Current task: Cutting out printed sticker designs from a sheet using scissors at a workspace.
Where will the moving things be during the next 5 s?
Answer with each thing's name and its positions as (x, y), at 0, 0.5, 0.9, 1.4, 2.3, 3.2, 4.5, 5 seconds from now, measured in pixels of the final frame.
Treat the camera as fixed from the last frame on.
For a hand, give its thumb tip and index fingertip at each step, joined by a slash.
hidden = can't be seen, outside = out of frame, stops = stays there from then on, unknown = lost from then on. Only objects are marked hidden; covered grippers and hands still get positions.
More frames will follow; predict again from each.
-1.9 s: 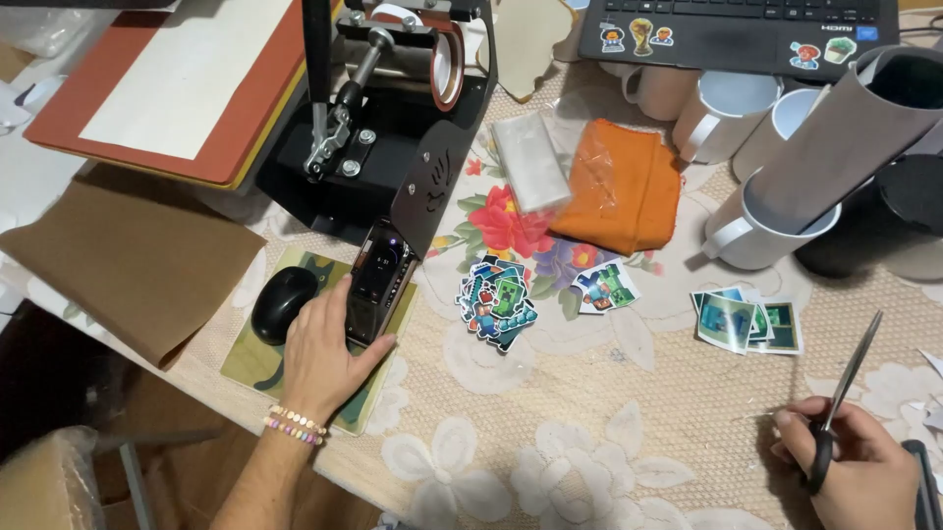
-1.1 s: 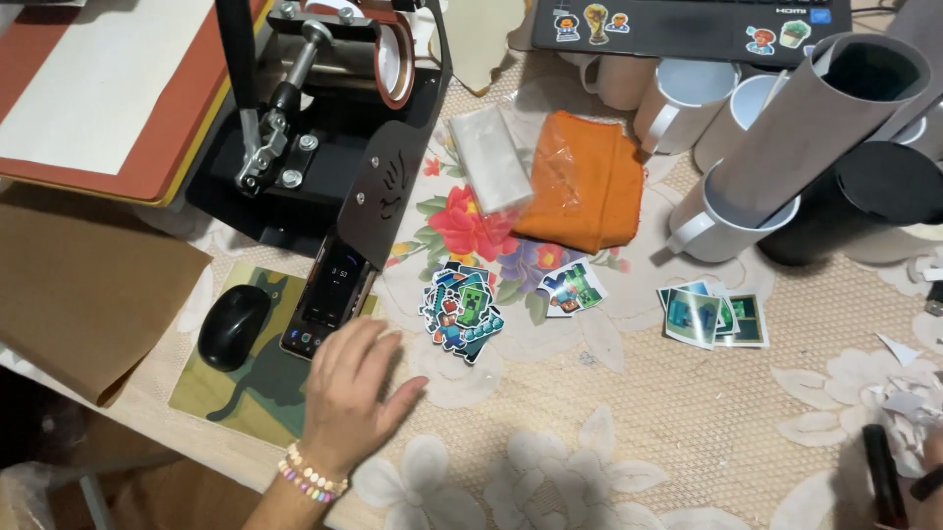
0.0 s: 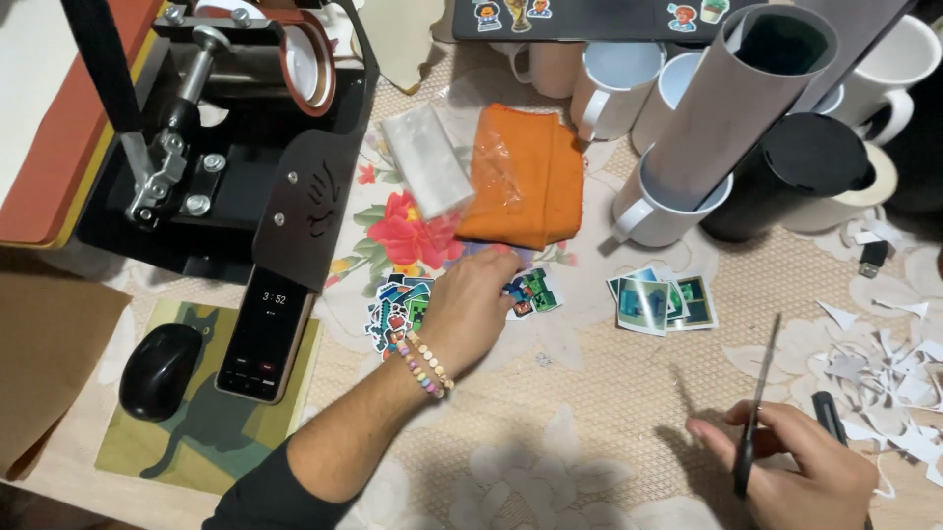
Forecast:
black-handled scissors: (753, 420) (704, 402) (737, 379) (738, 407) (707, 444) (832, 426) (710, 438) (701, 434)
Minecraft Steve and creeper sticker sheet: (530, 293) (587, 313) (625, 354) (645, 336) (677, 360) (670, 375) (670, 386) (668, 373)
left hand: (500, 297)/(518, 273) (605, 342)/(606, 335) (642, 388)/(630, 368) (680, 356)/(664, 360) (715, 384)/(677, 420) (715, 397)/(670, 416) (705, 390)/(674, 411) (720, 387)/(687, 421)
right hand: (695, 418)/(728, 436) (642, 427)/(680, 413) (670, 387)/(706, 386) (666, 435)/(696, 420) (648, 475)/(695, 417) (728, 424)/(777, 439) (655, 457)/(711, 414) (654, 452)/(669, 430)

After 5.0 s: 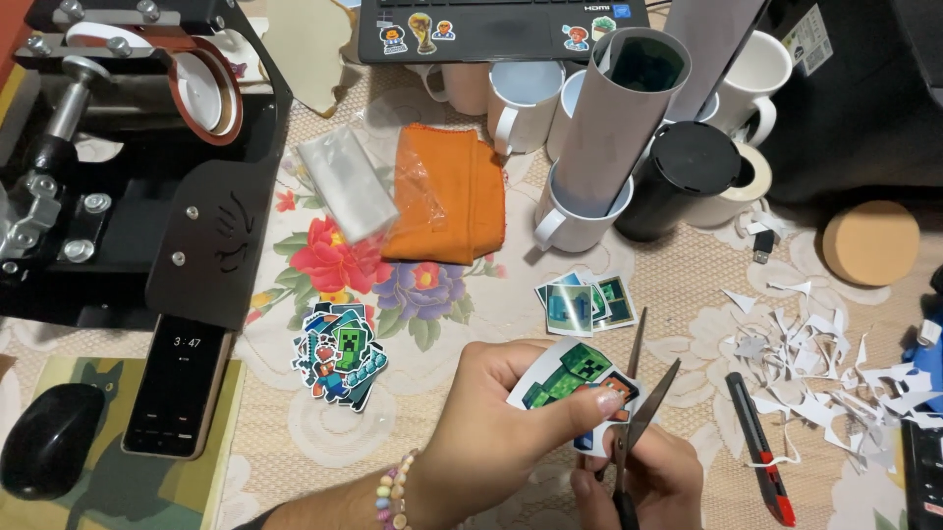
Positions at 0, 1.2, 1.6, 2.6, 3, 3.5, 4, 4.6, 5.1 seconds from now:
black-handled scissors: (623, 440) (622, 442) (617, 440) (616, 436) (608, 436) (617, 436) (640, 431) (631, 429) (638, 425)
left hand: (624, 398)/(596, 435) (626, 404)/(602, 426) (610, 404)/(588, 412) (591, 397)/(564, 424) (578, 408)/(539, 422) (589, 407)/(563, 434) (617, 405)/(593, 452) (593, 374)/(592, 380) (600, 380)/(585, 389)
right hand: (581, 464)/(595, 440) (582, 469)/(607, 432) (576, 478)/(581, 452) (575, 476)/(605, 482) (573, 486)/(599, 487) (577, 485)/(603, 483) (589, 466)/(610, 465) (588, 462)/(608, 461) (591, 462)/(595, 450)

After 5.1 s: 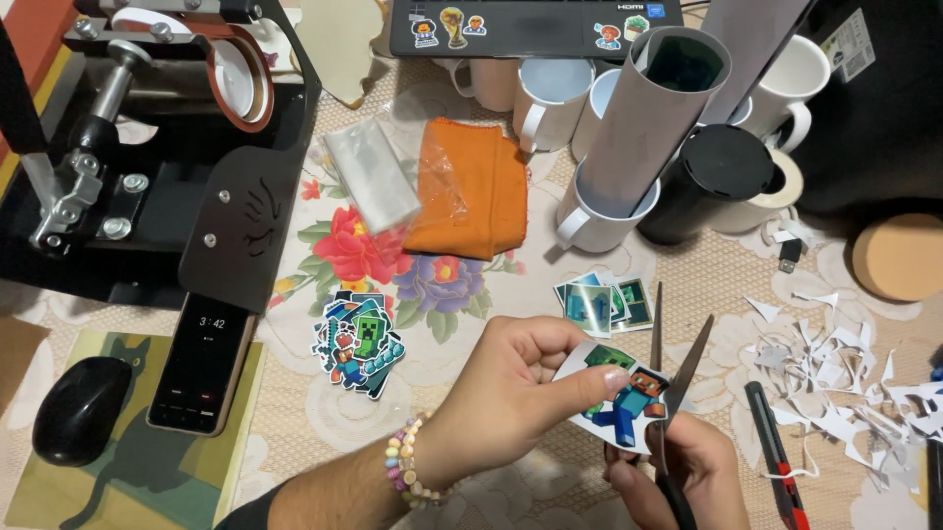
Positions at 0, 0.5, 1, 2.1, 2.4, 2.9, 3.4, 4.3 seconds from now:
black-handled scissors: (657, 427) (663, 419) (667, 420) (665, 427) (659, 437) (640, 438) (664, 418) (652, 436)
Minecraft Steve and creeper sticker sheet: (614, 395) (624, 399) (628, 403) (625, 410) (610, 408) (572, 411) (606, 374) (592, 377)
left hand: (625, 377)/(608, 387) (627, 384)/(598, 396) (633, 385)/(644, 368) (628, 392)/(613, 396) (616, 389)/(598, 396) (590, 401)/(551, 399) (647, 404)/(632, 421) (626, 403)/(606, 396)
right hand: (608, 460)/(612, 449) (613, 450)/(608, 423) (612, 452)/(614, 407) (619, 487)/(615, 407) (605, 498)/(610, 416) (591, 510)/(611, 470) (606, 471)/(637, 467) (592, 492)/(619, 468)

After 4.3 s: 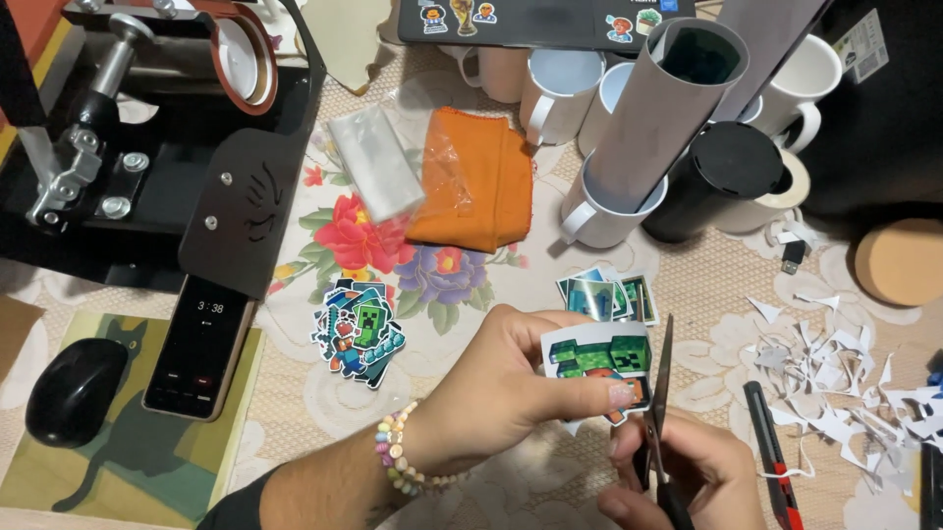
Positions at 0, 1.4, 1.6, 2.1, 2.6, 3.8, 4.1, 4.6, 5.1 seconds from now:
black-handled scissors: (653, 433) (649, 434) (700, 420) (649, 427) (648, 426) (647, 427) (652, 422) (669, 424) (655, 432)
Minecraft Steve and creeper sticker sheet: (598, 371) (596, 374) (594, 368) (598, 372) (607, 392) (608, 390) (612, 399) (630, 393) (611, 367)
left hand: (633, 398)/(612, 391) (628, 405)/(603, 398) (625, 397)/(601, 385) (626, 369)/(602, 410) (629, 392)/(616, 418) (630, 389)/(605, 410) (632, 402)/(605, 419) (656, 433)/(642, 416) (624, 373)/(620, 371)
right hand: (591, 487)/(619, 464) (595, 468)/(620, 477) (656, 459)/(659, 454) (592, 449)/(615, 456) (599, 450)/(599, 438) (597, 444)/(600, 431) (601, 443)/(598, 405) (616, 445)/(623, 390) (598, 465)/(626, 471)

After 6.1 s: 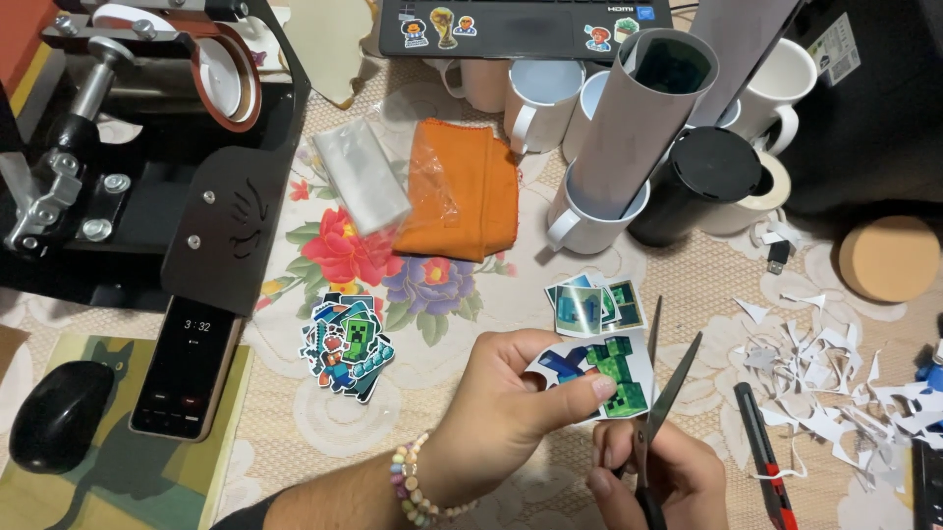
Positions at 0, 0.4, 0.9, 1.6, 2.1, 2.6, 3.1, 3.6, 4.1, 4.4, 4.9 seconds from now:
black-handled scissors: (644, 434) (629, 440) (623, 439) (626, 443) (645, 434) (641, 435) (644, 438) (635, 444) stops
Minecraft Steve and creeper sticker sheet: (595, 378) (583, 377) (577, 379) (579, 387) (611, 375) (610, 386) (612, 383) (596, 389) (580, 397) (581, 398) (590, 394)
left hand: (618, 386)/(593, 413) (599, 388)/(599, 379) (591, 388)/(593, 377) (597, 399)/(600, 388) (633, 405)/(605, 448) (628, 412)/(599, 451) (634, 414)/(603, 447) (602, 421)/(533, 418) (584, 429)/(483, 411) (582, 431)/(492, 419) (590, 429)/(532, 430)
right hand: (589, 465)/(614, 471) (576, 481)/(606, 484) (572, 484)/(606, 491) (575, 478)/(608, 486) (589, 459)/(622, 480) (589, 459)/(611, 459) (591, 459)/(611, 461) (591, 483)/(612, 483) (594, 498)/(613, 498) stops

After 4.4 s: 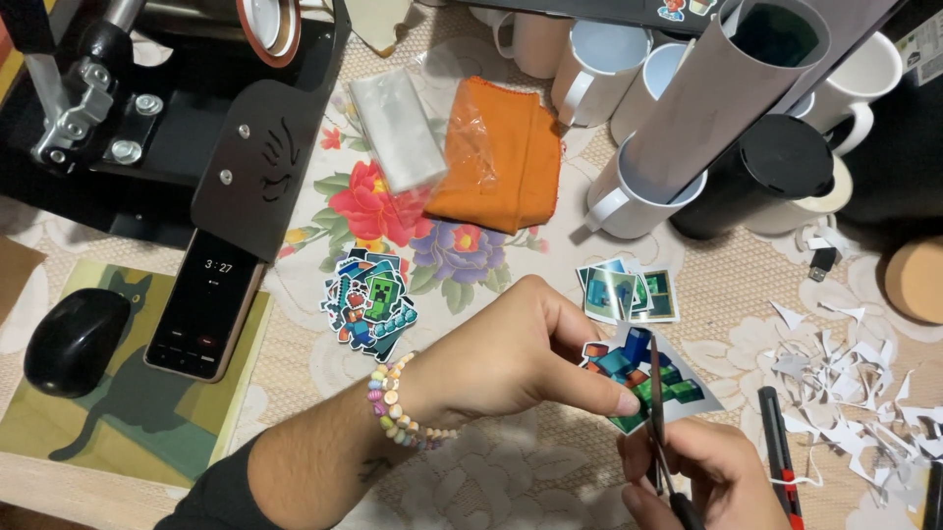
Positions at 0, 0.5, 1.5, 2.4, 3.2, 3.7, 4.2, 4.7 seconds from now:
black-handled scissors: (656, 434) (660, 436) (678, 421) (656, 429) (655, 433) (661, 443) stops
Minecraft Steve and creeper sticker sheet: (642, 378) (651, 376) (666, 374) (628, 380) (635, 395) (644, 406) stops
left hand: (639, 412)/(543, 389) (647, 411)/(584, 405) (693, 405)/(657, 434) (654, 339)/(652, 339) (658, 362)/(653, 358) (663, 369)/(655, 367) (661, 371)/(651, 372) (665, 375)/(656, 376)
right hand: (614, 478)/(630, 481) (614, 478)/(638, 478) (624, 448)/(645, 456) (603, 454)/(633, 466) (609, 453)/(616, 452) (602, 457)/(606, 414) stops

